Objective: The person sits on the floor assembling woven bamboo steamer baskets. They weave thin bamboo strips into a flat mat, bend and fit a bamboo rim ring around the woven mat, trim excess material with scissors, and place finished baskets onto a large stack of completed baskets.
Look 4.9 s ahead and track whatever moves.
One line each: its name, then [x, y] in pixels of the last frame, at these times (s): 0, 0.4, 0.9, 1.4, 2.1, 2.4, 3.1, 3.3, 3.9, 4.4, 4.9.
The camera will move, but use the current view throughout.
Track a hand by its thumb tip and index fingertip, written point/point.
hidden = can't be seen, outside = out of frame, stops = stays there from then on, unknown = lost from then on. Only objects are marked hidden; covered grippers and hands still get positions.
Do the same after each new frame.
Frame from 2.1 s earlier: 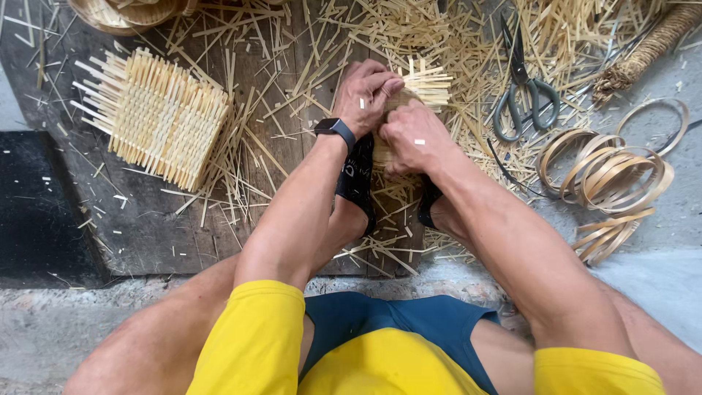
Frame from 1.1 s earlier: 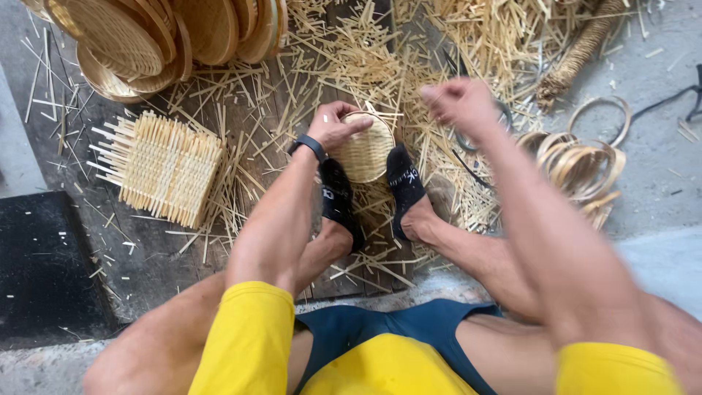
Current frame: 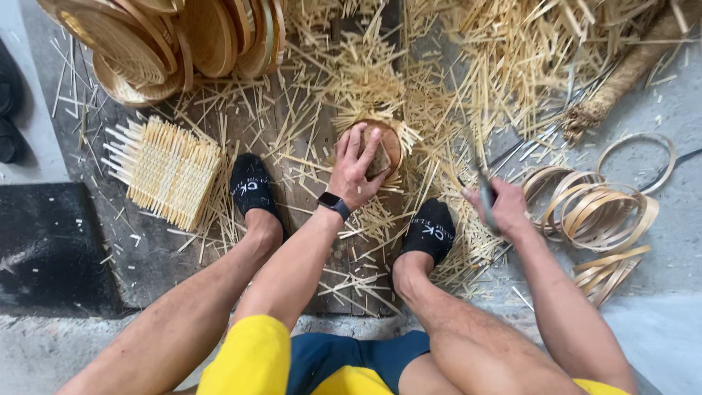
small round woven bamboo basket: [371, 151] [372, 152] [372, 153] [371, 155] [368, 158] [370, 158] [373, 160] [370, 161] [376, 164] [382, 172] [379, 175]
large metal scissors: [483, 181] [428, 165] [442, 152] [436, 146] [432, 149] [430, 148] [431, 146] [434, 147] [432, 149] [483, 122] [483, 122]
speckled stone block: [373, 155] [376, 156] [374, 158] [374, 158] [364, 160] [368, 160] [373, 162] [370, 161] [373, 167] [380, 174] [377, 181]
left hand: [386, 171]/[379, 127] [395, 168]/[373, 140] [384, 174]/[373, 138] [370, 179]/[378, 139] [384, 182]/[380, 152] [376, 184]/[385, 161] [375, 181]/[369, 147] [368, 182]/[365, 142] [384, 187]/[386, 149] [392, 194]/[389, 155] [378, 145]/[364, 139]
right hand: [462, 196]/[487, 194] [435, 186]/[456, 176] [455, 157]/[471, 150] [444, 166]/[473, 149] [442, 158]/[462, 146] [444, 157]/[465, 151] [439, 164]/[464, 140] [457, 153]/[470, 152] [461, 156]/[469, 154] [449, 162]/[479, 139] [400, 172]/[402, 164]

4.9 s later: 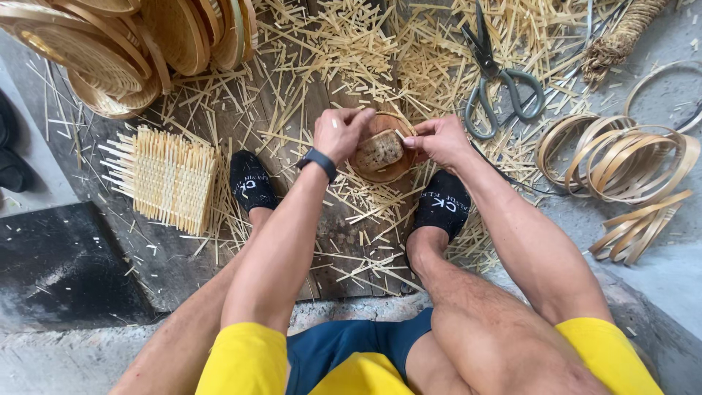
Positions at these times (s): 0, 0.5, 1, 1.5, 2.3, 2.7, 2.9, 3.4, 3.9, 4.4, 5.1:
small round woven bamboo basket: [382, 147] [379, 155] [377, 151] [378, 149] [372, 138] [371, 137] [368, 137] [376, 149] [386, 168] [375, 168] [378, 145]
large metal scissors: [490, 70] [490, 70] [490, 70] [490, 70] [490, 87] [433, 116] [429, 107] [494, 89] stops
speckled stone block: [380, 150] [380, 150] [380, 150] [377, 151] [373, 136] [371, 135] [369, 134] [381, 148] [393, 178] [378, 163] [375, 140]
left hand: [375, 115]/[361, 111] [369, 137]/[361, 124] [343, 137]/[325, 124] [371, 161]/[341, 148] [367, 143]/[340, 141] [365, 141]/[350, 137] [360, 138]/[341, 139] [356, 142]/[355, 127] [376, 133]/[377, 127] [353, 135]/[354, 132] [361, 161]/[367, 155]
right hand: [403, 141]/[405, 131] [398, 143]/[403, 138] [406, 158]/[409, 149] [400, 154]/[406, 157] [481, 139]/[492, 124] [447, 132]/[468, 108] [460, 103]/[469, 101] [477, 122]/[503, 92] [400, 140]/[402, 131] [404, 147]/[404, 152] [404, 153]/[404, 153]

